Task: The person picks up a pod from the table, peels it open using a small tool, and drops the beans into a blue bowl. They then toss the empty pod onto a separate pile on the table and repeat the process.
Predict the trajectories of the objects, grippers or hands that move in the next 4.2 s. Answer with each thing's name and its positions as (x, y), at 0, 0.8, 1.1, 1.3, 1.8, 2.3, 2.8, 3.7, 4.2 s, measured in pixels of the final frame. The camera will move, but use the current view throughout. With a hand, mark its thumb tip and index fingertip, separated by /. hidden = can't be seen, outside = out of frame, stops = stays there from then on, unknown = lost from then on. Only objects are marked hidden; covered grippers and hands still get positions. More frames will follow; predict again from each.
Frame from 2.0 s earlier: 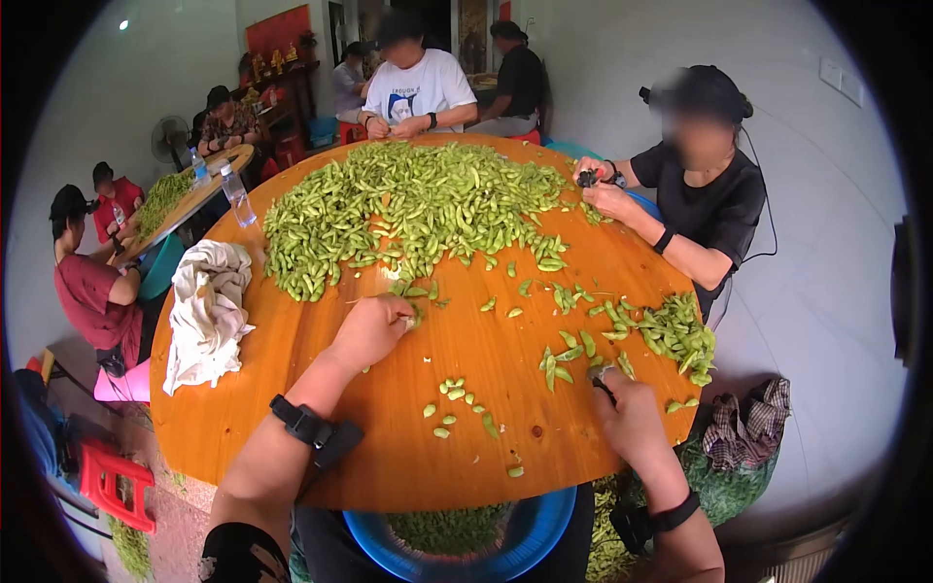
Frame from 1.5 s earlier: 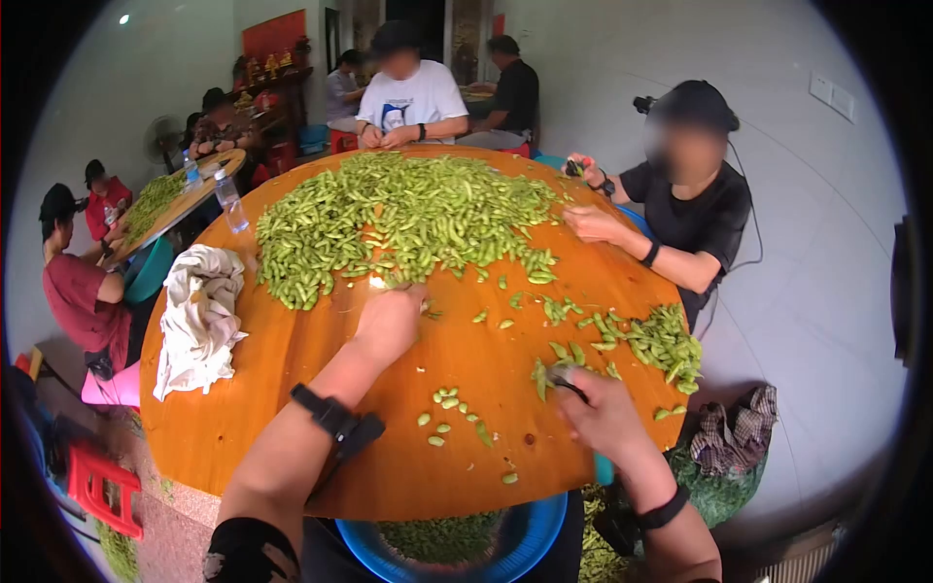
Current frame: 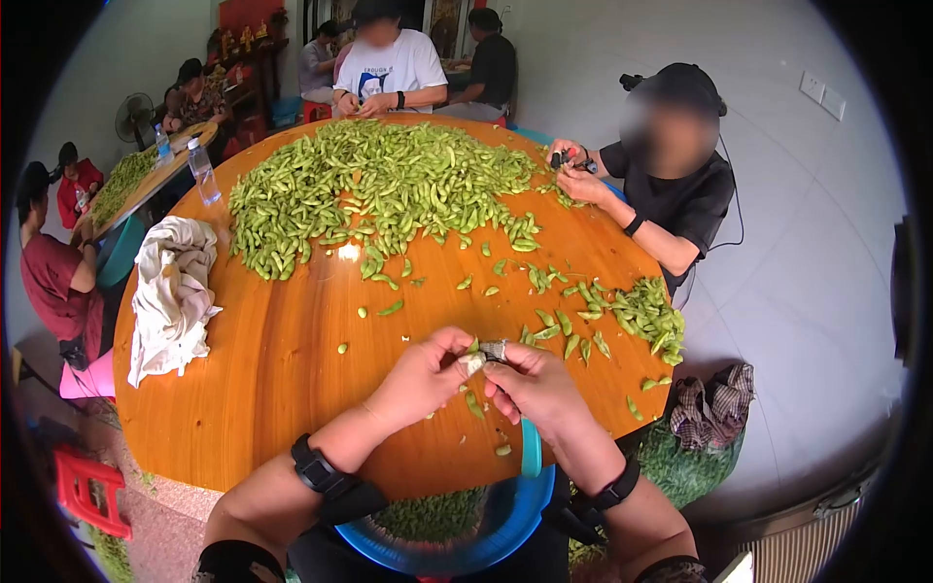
small shelling tool with teal handle: (512, 391) (583, 365) (577, 368) (580, 369) (551, 361) (581, 379) (580, 374) (561, 363) (506, 398)
handful of shelled beans: (434, 382) (434, 382) (434, 382) (445, 383) (441, 392) (502, 489) hidden hidden hidden
green soybean pod: hidden hidden hidden hidden hidden hidden hidden (403, 262) (456, 345)
left hand: (466, 359)/(474, 355) (375, 322)/(378, 312) (397, 368)/(404, 360) (449, 383)/(463, 358) (456, 410)/(457, 392) (506, 498)/(518, 485) (380, 295)/(382, 286) (406, 271)/(400, 267) (455, 347)/(460, 338)
right hand: (488, 369)/(478, 369) (577, 363)/(577, 359) (574, 374)/(572, 363) (575, 374)/(574, 364) (545, 366)/(546, 357) (557, 362)/(562, 361) (563, 366)/(563, 365) (552, 368)/(551, 364) (478, 378)/(474, 390)

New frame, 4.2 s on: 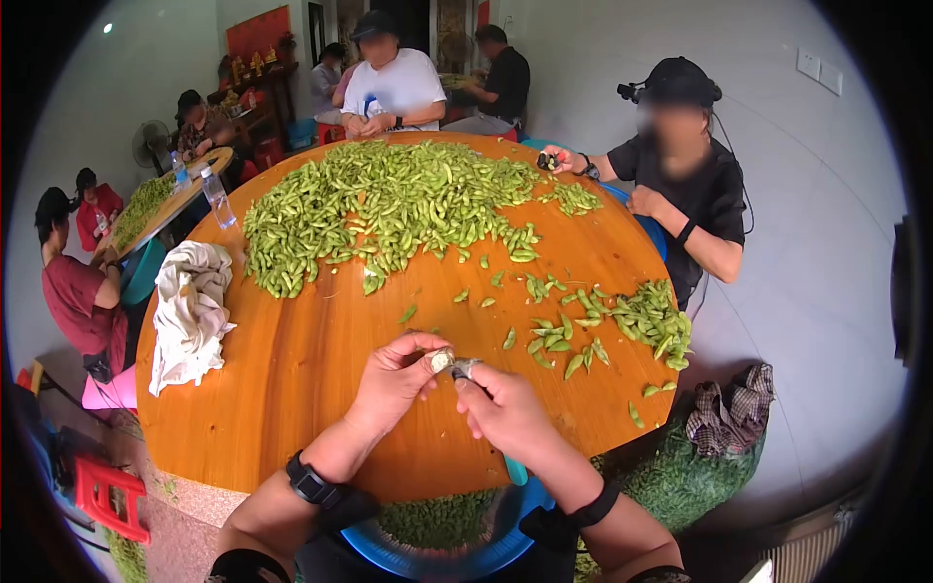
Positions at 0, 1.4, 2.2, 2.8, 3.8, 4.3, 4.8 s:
small shelling tool with teal handle: (488, 405) (487, 413) (539, 389) (501, 395) (487, 413) (484, 407) (486, 398)
green soybean pod: hidden (420, 340) (426, 341) (439, 356) (451, 371) (447, 369) (441, 365)
left hand: (441, 356)/(445, 348) (447, 377)/(458, 364) (416, 353)/(415, 344) (442, 365)/(452, 350) (442, 382)/(451, 360) (440, 373)/(455, 363) (432, 361)/(447, 355)
right hand: (459, 386)/(457, 397) (463, 378)/(456, 384) (524, 379)/(525, 379) (474, 374)/(472, 385) (460, 382)/(455, 393) (458, 371)/(450, 376) (459, 368)/(449, 371)

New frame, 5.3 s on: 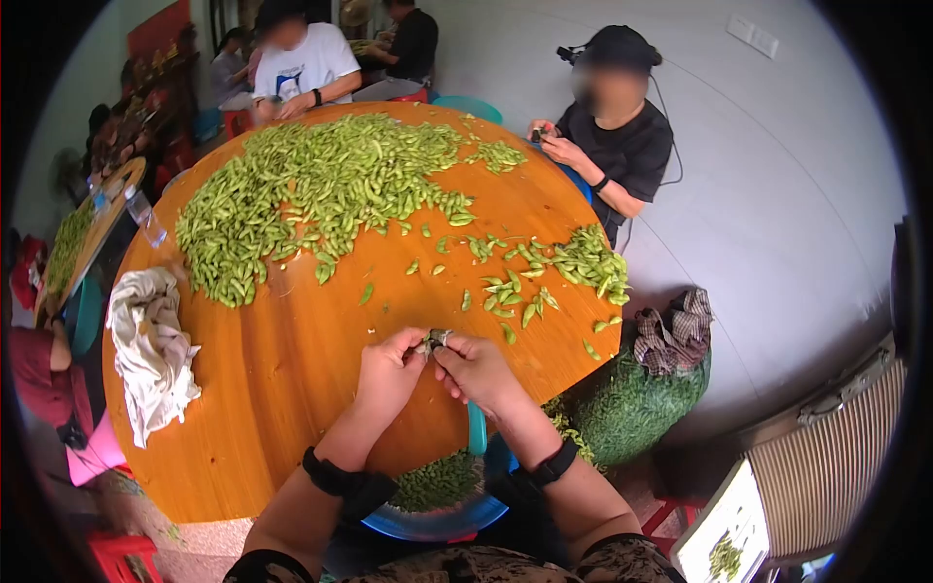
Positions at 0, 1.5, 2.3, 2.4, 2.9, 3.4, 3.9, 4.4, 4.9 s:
small shelling tool with teal handle: (464, 382) (465, 372) (561, 351) (562, 354) (565, 358) (557, 340) (565, 342) (514, 338) (471, 371)
green soybean pod: (432, 341) (423, 345) (524, 335) (524, 335) (524, 335) (524, 335) (524, 335) hidden hidden
single shelled bean: (405, 389) (405, 389) (405, 389) (409, 396) (427, 430) hidden hidden hidden hidden
green soybean pod: hidden hidden hidden hidden hidden hidden (348, 282) (418, 309) (428, 345)
left hand: (423, 352)/(429, 336) (411, 349)/(425, 340) (418, 348)/(425, 327) (472, 328)/(470, 292) (439, 432)/(445, 423) (383, 329)/(383, 321) (345, 286)/(343, 282) (405, 322)/(412, 311) (430, 352)/(435, 337)
right hand: (438, 349)/(431, 359) (440, 350)/(432, 352) (548, 326)/(539, 334) (546, 327)/(545, 338) (548, 334)/(545, 342) (548, 340)/(554, 335) (557, 344)/(557, 334) (498, 342)/(491, 344) (449, 352)/(442, 357)

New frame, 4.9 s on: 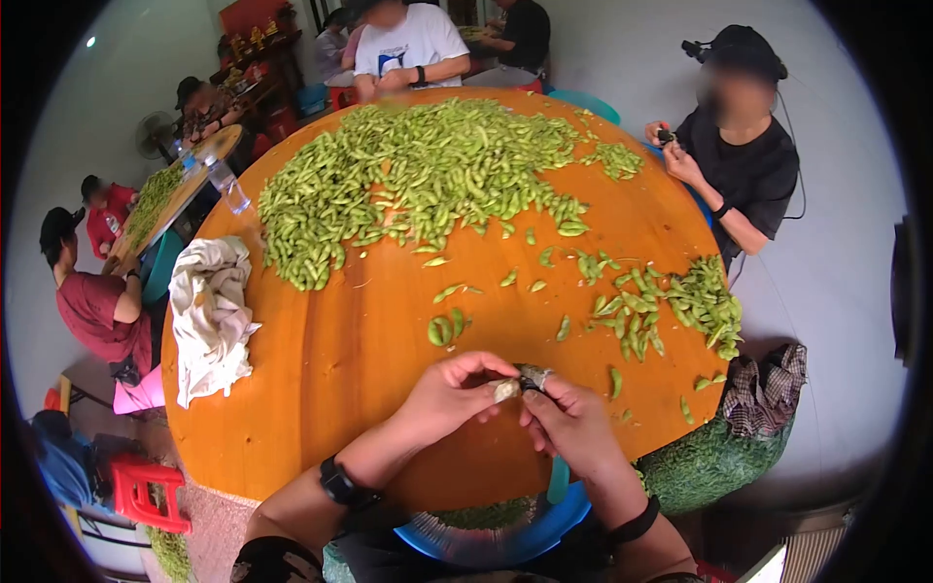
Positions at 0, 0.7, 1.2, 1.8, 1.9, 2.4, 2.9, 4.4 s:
small shelling tool with teal handle: (548, 423) (543, 418) (543, 424) (551, 421) (550, 422) (556, 420) (558, 427) (546, 391)
left hand: (507, 391)/(517, 373) (489, 393)/(507, 356) (490, 395)/(513, 358) (490, 381)/(517, 345) (492, 379)/(518, 345) (493, 378)/(519, 352) (486, 387)/(520, 350) (488, 374)/(509, 372)
right hand: (528, 396)/(519, 398) (517, 401)/(514, 413) (521, 395)/(514, 398) (524, 380)/(512, 376) (524, 383)/(511, 379) (528, 375)/(522, 383) (530, 384)/(517, 382) (525, 386)/(534, 380)

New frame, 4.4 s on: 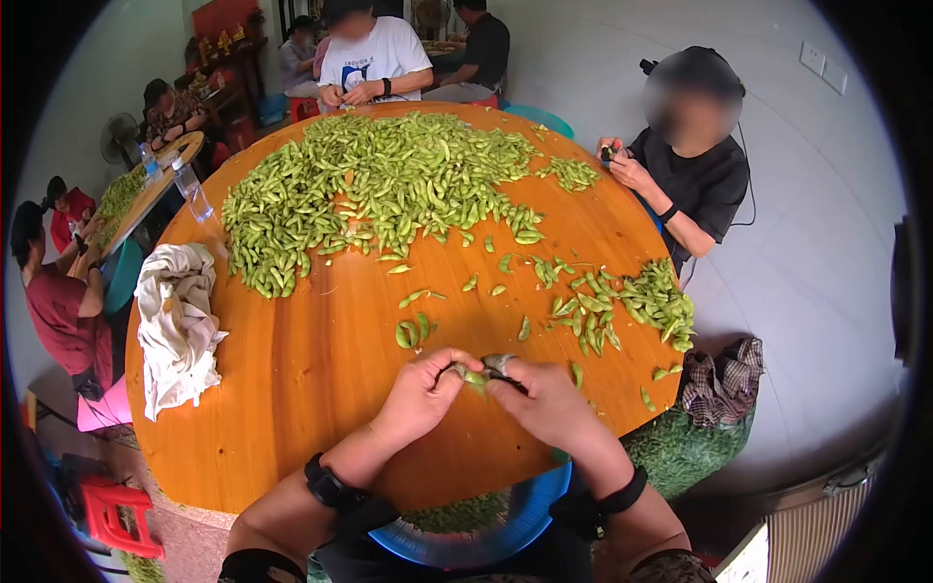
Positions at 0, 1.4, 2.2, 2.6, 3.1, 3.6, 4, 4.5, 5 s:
green soybean pod: (472, 377) (492, 382) (489, 388) (496, 390) (486, 388) (495, 398) (486, 378) (489, 381) (488, 387)
left hand: (458, 371)/(478, 368) (472, 373)/(477, 365) (479, 381)/(487, 380) (482, 385)/(495, 387) (479, 382)/(487, 389) (480, 389)/(494, 391) (485, 385)/(495, 382) (479, 383)/(484, 372) (480, 382)/(487, 379)
right hand: (495, 379)/(502, 374) (503, 382)/(519, 387) (499, 396)/(512, 395) (507, 388)/(516, 394) (496, 394)/(509, 390) (499, 386)/(509, 391) (496, 375)/(503, 384) (504, 379)/(518, 384) (501, 393)/(512, 388)

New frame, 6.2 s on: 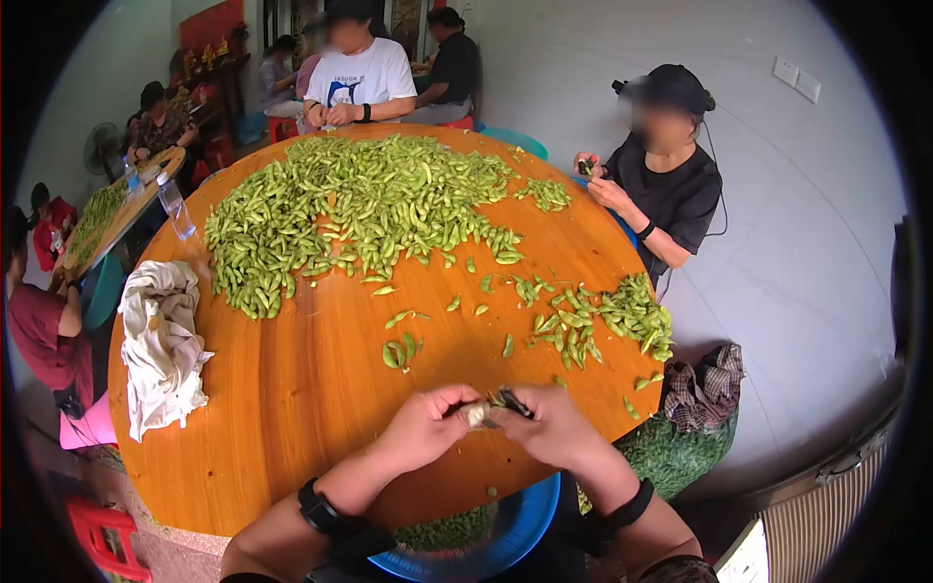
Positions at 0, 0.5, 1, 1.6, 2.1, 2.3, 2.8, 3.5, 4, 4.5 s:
small shelling tool with teal handle: (519, 407) (509, 407) (507, 414) (503, 427) (580, 366) (571, 371) (500, 411) (491, 410) (496, 411) (577, 374)
green soybean pod: (485, 415) (477, 403) (480, 407) (467, 423) (561, 365) (565, 369) (575, 379) (575, 379) (575, 379) hidden
green soybean pod: (389, 357) (389, 357) (389, 357) (389, 357) (388, 351) (379, 350) (442, 373) (441, 382) (442, 383) (553, 354)
left hand: (477, 411)/(484, 407) (472, 400)/(480, 389) (467, 409)/(479, 411) (458, 436)/(462, 430) (376, 373)/(387, 364) (370, 364)/(375, 358) (439, 393)/(449, 361) (439, 395)/(446, 371) (434, 385)/(450, 377) (408, 404)/(427, 388)
right hand: (496, 415)/(510, 417) (488, 413)/(506, 414) (484, 414)/(503, 417) (482, 427)/(489, 415) (577, 372)/(579, 358) (563, 374)/(565, 363) (472, 390)/(467, 401) (461, 396)/(450, 397) (463, 394)/(455, 398) (562, 366)/(557, 364)

